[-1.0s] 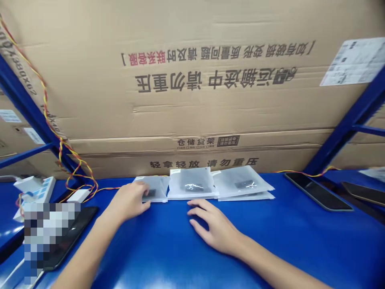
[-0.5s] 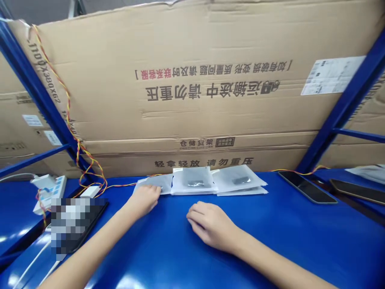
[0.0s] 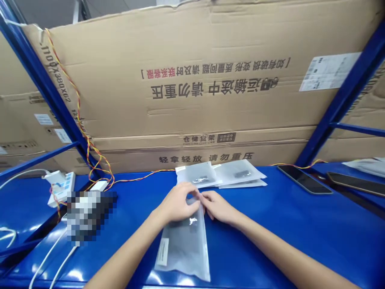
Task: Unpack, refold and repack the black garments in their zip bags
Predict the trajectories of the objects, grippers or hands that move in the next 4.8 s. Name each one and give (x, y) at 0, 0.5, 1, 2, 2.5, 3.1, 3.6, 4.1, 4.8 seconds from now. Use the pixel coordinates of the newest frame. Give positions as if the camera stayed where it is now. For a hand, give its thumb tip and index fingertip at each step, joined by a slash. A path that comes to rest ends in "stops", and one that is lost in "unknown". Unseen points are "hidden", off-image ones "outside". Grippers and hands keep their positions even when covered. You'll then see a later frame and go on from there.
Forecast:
frosted zip bag: (183, 239) (186, 239) (186, 230) (183, 238) (179, 236) (157, 226) (138, 206) stops
black garment: hidden hidden hidden hidden (214, 224) (210, 222) (251, 225) (215, 228) (207, 222)
left hand: (197, 209)/(199, 209) (197, 193)/(193, 201) (192, 189)/(188, 198) (176, 190)/(177, 186) (157, 218)/(152, 206) (138, 217)/(137, 210) (226, 238)/(232, 224) (189, 235)/(188, 215) (171, 212)/(171, 204)
right hand: (190, 200)/(199, 211) (192, 194)/(202, 208) (204, 262)/(214, 282) (185, 219)/(193, 212) (215, 218)/(215, 205) (206, 231)/(203, 215) (274, 218)/(281, 211) (248, 225)/(240, 215) (243, 205)/(243, 201)

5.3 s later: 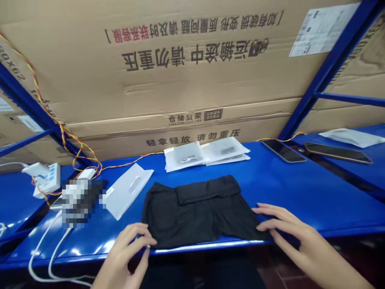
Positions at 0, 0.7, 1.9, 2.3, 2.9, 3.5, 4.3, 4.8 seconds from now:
black garment: (199, 212) (206, 217) (198, 218) (201, 220) (199, 227) (199, 205) (193, 209) (201, 212)
left hand: (147, 244)/(155, 247) (184, 205)/(186, 200) (180, 175)/(176, 176) (176, 210)/(177, 215) (146, 257)/(157, 248) (184, 208)/(188, 197) (196, 237)/(204, 226) (178, 232)/(186, 226)
right hand: (267, 227)/(260, 231) (234, 200)/(226, 191) (218, 169)/(219, 170) (240, 199)/(231, 200) (269, 236)/(256, 228) (228, 189)/(231, 189) (215, 191)/(215, 184) (224, 202)/(234, 206)

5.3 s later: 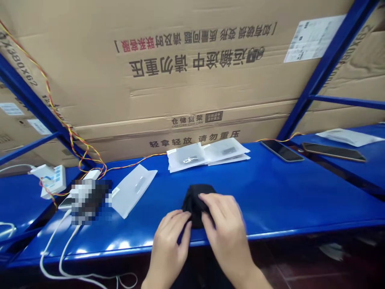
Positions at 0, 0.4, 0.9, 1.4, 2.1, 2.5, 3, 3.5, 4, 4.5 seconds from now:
frosted zip bag: (132, 189) (132, 189) (138, 190) (165, 187) (193, 186) (168, 181) (169, 188) (174, 193) (191, 200) (199, 200)
black garment: (197, 204) (191, 210) (211, 236) (267, 214) (203, 227) (188, 207) (181, 204) (186, 207) (192, 210) hidden
left hand: (186, 224)/(193, 217) (149, 204)/(148, 195) (131, 205)/(145, 195) (165, 201)/(179, 190) (179, 206)/(202, 191) (171, 199)/(197, 180) (166, 200)/(190, 180) (171, 208)/(195, 195) (179, 216)/(192, 208) (190, 229)/(195, 221)
right hand: (209, 210)/(201, 198) (187, 226)/(186, 199) (225, 245)/(202, 222) (258, 210)/(260, 196) (209, 222)/(193, 213) (194, 195)/(179, 187) (192, 196)/(178, 181) (186, 195)/(180, 193) (202, 202)/(194, 200) (215, 208)/(210, 210)

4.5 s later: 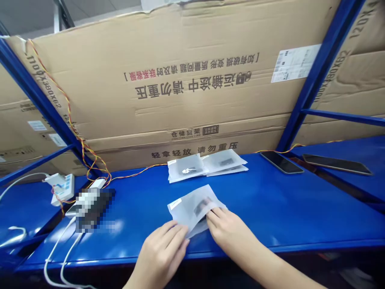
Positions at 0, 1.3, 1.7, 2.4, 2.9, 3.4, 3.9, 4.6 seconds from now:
frosted zip bag: (196, 210) (176, 218) (148, 193) (152, 175) stops
frosted zip bag: (186, 167) (186, 167) (186, 167) (192, 199) (179, 221) (173, 216) (175, 221) (176, 221)
left hand: (183, 238)/(189, 231) (155, 240)/(163, 225) (146, 200)/(159, 188) (151, 179)/(154, 168) (186, 181)/(184, 191) (177, 179)/(176, 188) (177, 180)/(178, 188) (173, 179)/(174, 184)
right hand: (209, 219)/(205, 221) (206, 233)/(198, 230) (193, 186)/(194, 194) (195, 176)/(201, 181) (182, 179)/(187, 189) (179, 202)/(190, 207) (180, 203)/(186, 207) (196, 195)/(205, 185)

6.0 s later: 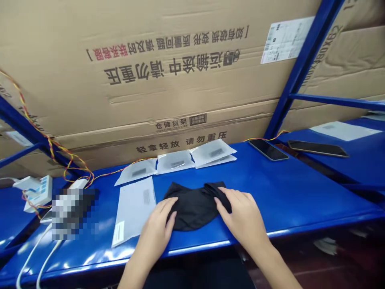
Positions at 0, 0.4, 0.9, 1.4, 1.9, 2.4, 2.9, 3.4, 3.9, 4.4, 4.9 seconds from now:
black garment: (194, 206) (187, 200) (187, 201) (194, 214) (195, 226) (193, 214) (192, 213) (193, 218) (189, 224) (189, 211) (185, 212)
left hand: (172, 211)/(179, 198) (152, 202)/(156, 192) (148, 209)/(153, 211) (173, 214)/(175, 210) (171, 191)/(173, 195) (176, 178)/(174, 178) (176, 177)/(173, 177) (166, 221)/(174, 218) (146, 239)/(153, 234) (170, 209)/(175, 201) (196, 234)/(195, 205)
right hand: (218, 195)/(218, 188) (231, 182)/(233, 179) (234, 188)/(238, 188) (230, 200)/(225, 195) (225, 185)/(223, 184) (210, 173)/(215, 171) (213, 168)/(214, 166) (238, 214)/(226, 210) (248, 224)/(241, 221) (222, 196)/(224, 191) (230, 192)/(230, 195)

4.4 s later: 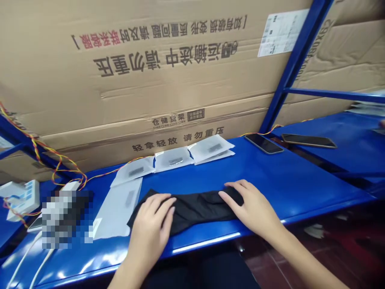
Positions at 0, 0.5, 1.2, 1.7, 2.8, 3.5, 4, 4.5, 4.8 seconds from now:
frosted zip bag: (119, 209) (119, 209) (119, 209) (119, 209) (116, 206) (160, 205) (194, 195) (182, 203) (181, 214)
black garment: (191, 209) (187, 210) (205, 204) (199, 213) (185, 216) (242, 206) (185, 231) (179, 218) (181, 232)
left hand: (172, 208)/(177, 199) (200, 231)/(197, 202) (214, 249)/(216, 223) (181, 252)/(188, 238) (128, 206)/(125, 203) (139, 228)/(159, 205) (174, 227)/(192, 201) (163, 232)/(192, 200) (157, 244)/(182, 227)
right hand: (224, 191)/(225, 186) (231, 187)/(231, 190) (237, 170)/(234, 165) (227, 192)/(231, 192) (174, 256)/(173, 209) (236, 204)/(240, 190) (193, 232)/(176, 218) (186, 210)/(171, 204) (191, 229)/(181, 225)

